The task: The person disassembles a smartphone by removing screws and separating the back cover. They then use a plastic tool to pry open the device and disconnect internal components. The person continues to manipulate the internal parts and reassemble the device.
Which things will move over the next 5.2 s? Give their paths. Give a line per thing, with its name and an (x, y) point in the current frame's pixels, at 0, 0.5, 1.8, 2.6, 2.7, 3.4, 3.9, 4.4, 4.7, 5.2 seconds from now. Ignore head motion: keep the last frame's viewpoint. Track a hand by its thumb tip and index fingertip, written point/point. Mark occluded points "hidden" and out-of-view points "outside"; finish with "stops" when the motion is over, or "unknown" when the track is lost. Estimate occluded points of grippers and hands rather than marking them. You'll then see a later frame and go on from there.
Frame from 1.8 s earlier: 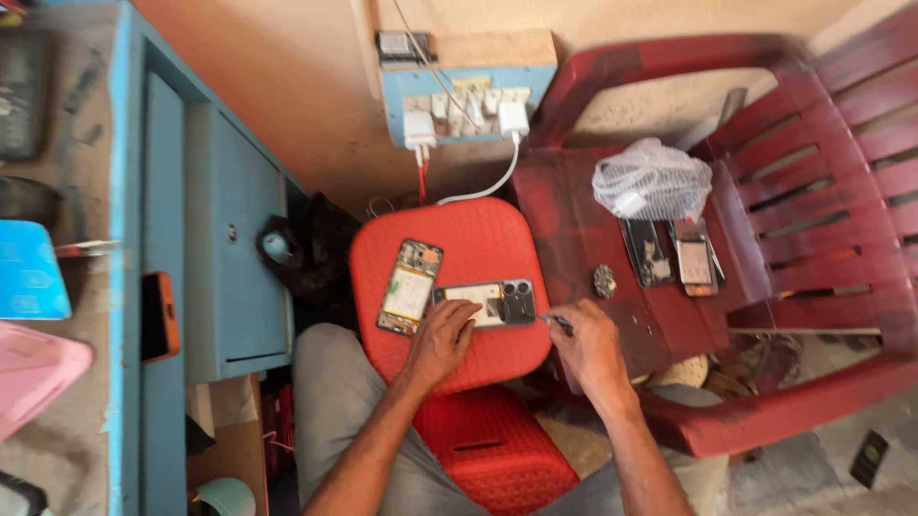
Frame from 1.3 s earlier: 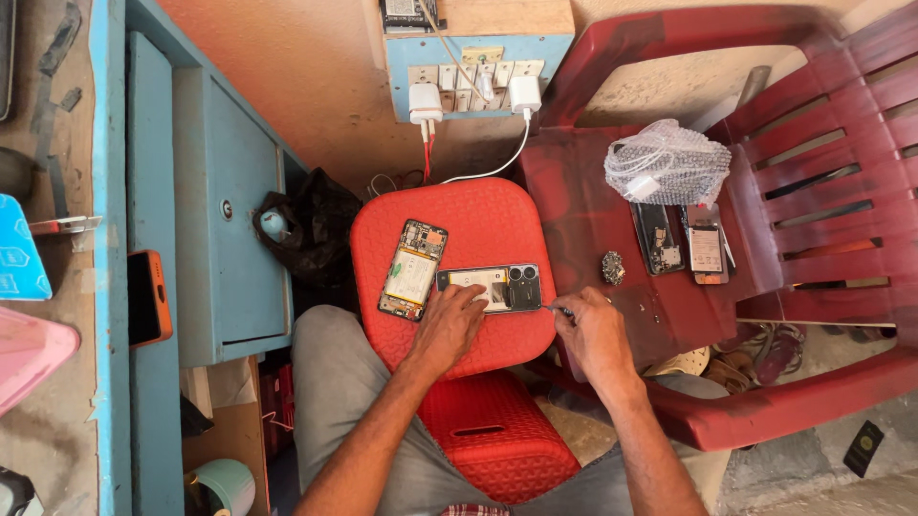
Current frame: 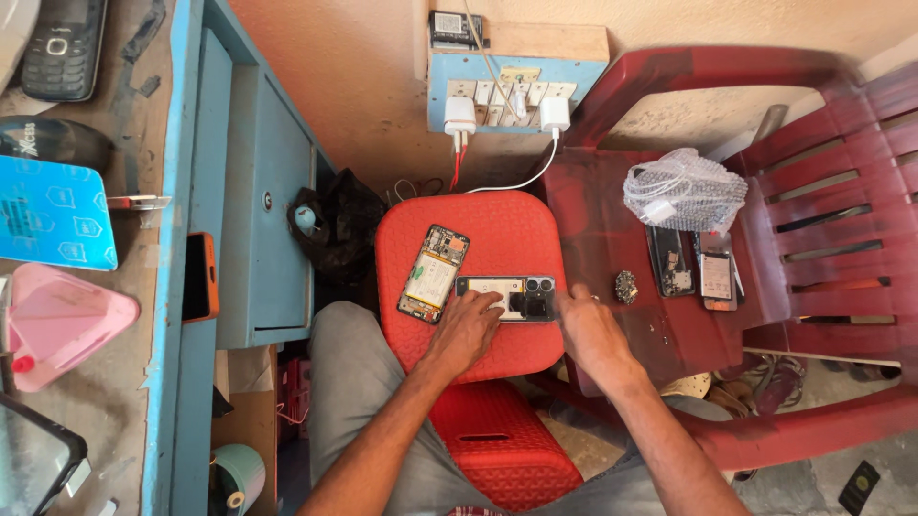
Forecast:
small precision screwdriver: (556, 314) (554, 313) (547, 316) hidden hidden (654, 277) (657, 277) (589, 288) (527, 262) (562, 269)
right hand: (563, 317)/(562, 305) (555, 315)/(566, 298) (556, 309)/(563, 304) (551, 313)/(560, 305) (550, 317)/(560, 305) (638, 282)/(639, 285) (637, 283)/(638, 282) (569, 286)/(568, 285) (518, 259)/(521, 255) (550, 274)/(558, 251)

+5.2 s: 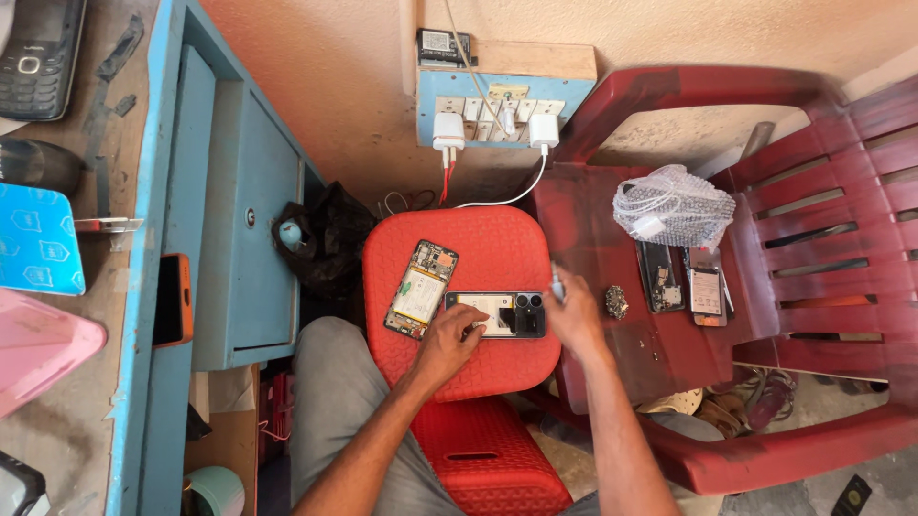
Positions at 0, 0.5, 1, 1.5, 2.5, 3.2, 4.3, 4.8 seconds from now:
small precision screwdriver: (556, 285) (523, 290) (523, 321) (520, 333) (531, 326) (538, 294) (520, 300) (519, 301)
right hand: (544, 290)/(553, 267) (516, 287)/(519, 279) (525, 322)/(523, 316) (515, 334)/(512, 328) (530, 329)/(533, 323) (530, 296)/(535, 286) (519, 294)/(534, 289) (521, 295)/(529, 285)

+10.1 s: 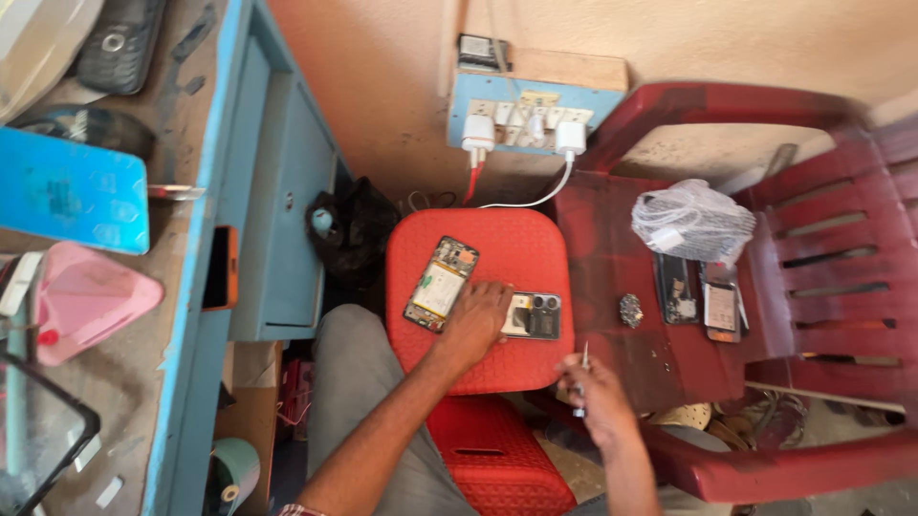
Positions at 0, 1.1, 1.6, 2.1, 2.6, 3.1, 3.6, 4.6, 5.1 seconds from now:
dark smartphone with exposed battery and camera lenses: (512, 314) (531, 310) (513, 318) (513, 313) stops
small precision screwdriver: (581, 381) (564, 334) (557, 348) stops
left hand: (505, 341)/(510, 284) (532, 355)/(516, 308) (521, 358)/(497, 286) (518, 359)/(483, 281) stops
right hand: (572, 356)/(566, 362) (539, 323)/(539, 324) (546, 325)/(535, 319) (539, 327)/(531, 322) (539, 328)/(533, 321) (540, 328)/(532, 320) (538, 327)/(530, 320) (538, 326)/(531, 319) (544, 322)/(536, 317)

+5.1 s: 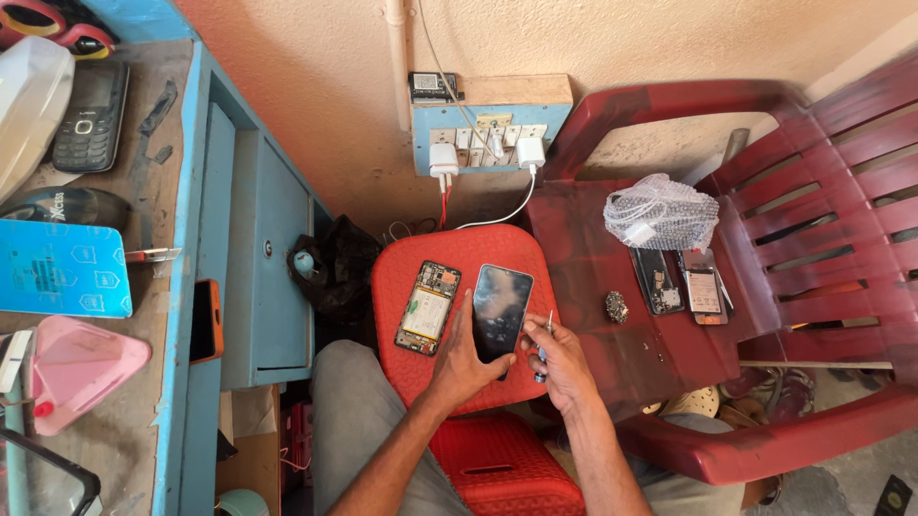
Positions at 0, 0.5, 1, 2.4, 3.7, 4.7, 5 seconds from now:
small precision screwdriver: (545, 348) (542, 345) (543, 346) (686, 317) (675, 334) (652, 304) (636, 296)
left hand: (512, 362)/(463, 291) (509, 358)/(465, 290) (518, 364)/(465, 291) (497, 321)/(495, 294) (507, 379)/(507, 367) stops
right hand: (530, 325)/(522, 321) (517, 329)/(519, 314) (516, 327)/(517, 314) (668, 317)/(669, 315) (666, 351)/(672, 350) (633, 311)/(635, 309) (613, 300)/(621, 301)

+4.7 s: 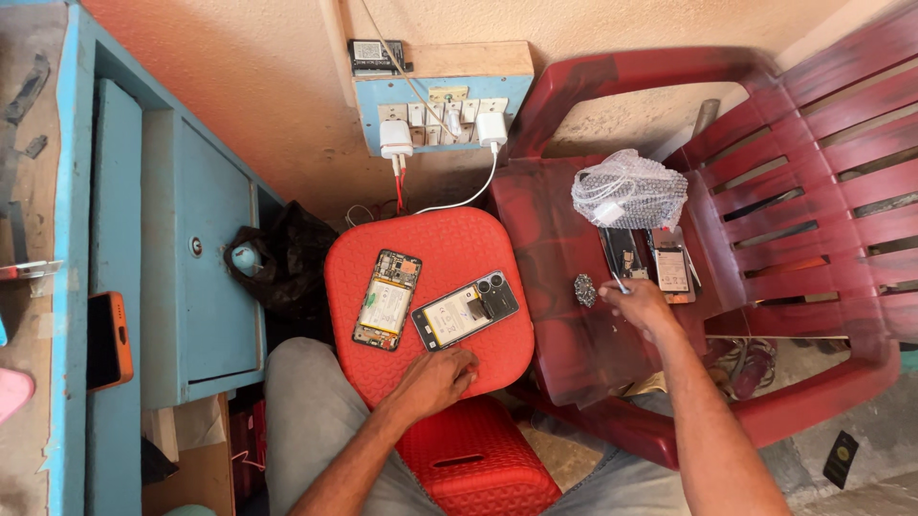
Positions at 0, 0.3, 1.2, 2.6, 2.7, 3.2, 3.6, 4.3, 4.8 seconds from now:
small precision screwdriver: (621, 285) (606, 277) (609, 262) (631, 296) (627, 300) (619, 302) (601, 304) (512, 353) (473, 359)
left hand: (472, 377)/(471, 366) (472, 376)/(471, 365) (473, 376)/(472, 366) (471, 376)/(470, 366) (471, 376)/(470, 366) (472, 377)/(471, 367) (472, 377)/(470, 366) (484, 352)/(490, 346) (455, 344)/(462, 336)
right hand: (602, 293)/(605, 291) (583, 282)/(591, 282) (587, 267)/(592, 270) (626, 313)/(617, 312) (619, 319)/(614, 315) (605, 319)/(612, 316) (599, 322)/(607, 320) (493, 347)/(497, 347) (463, 351)/(462, 337)

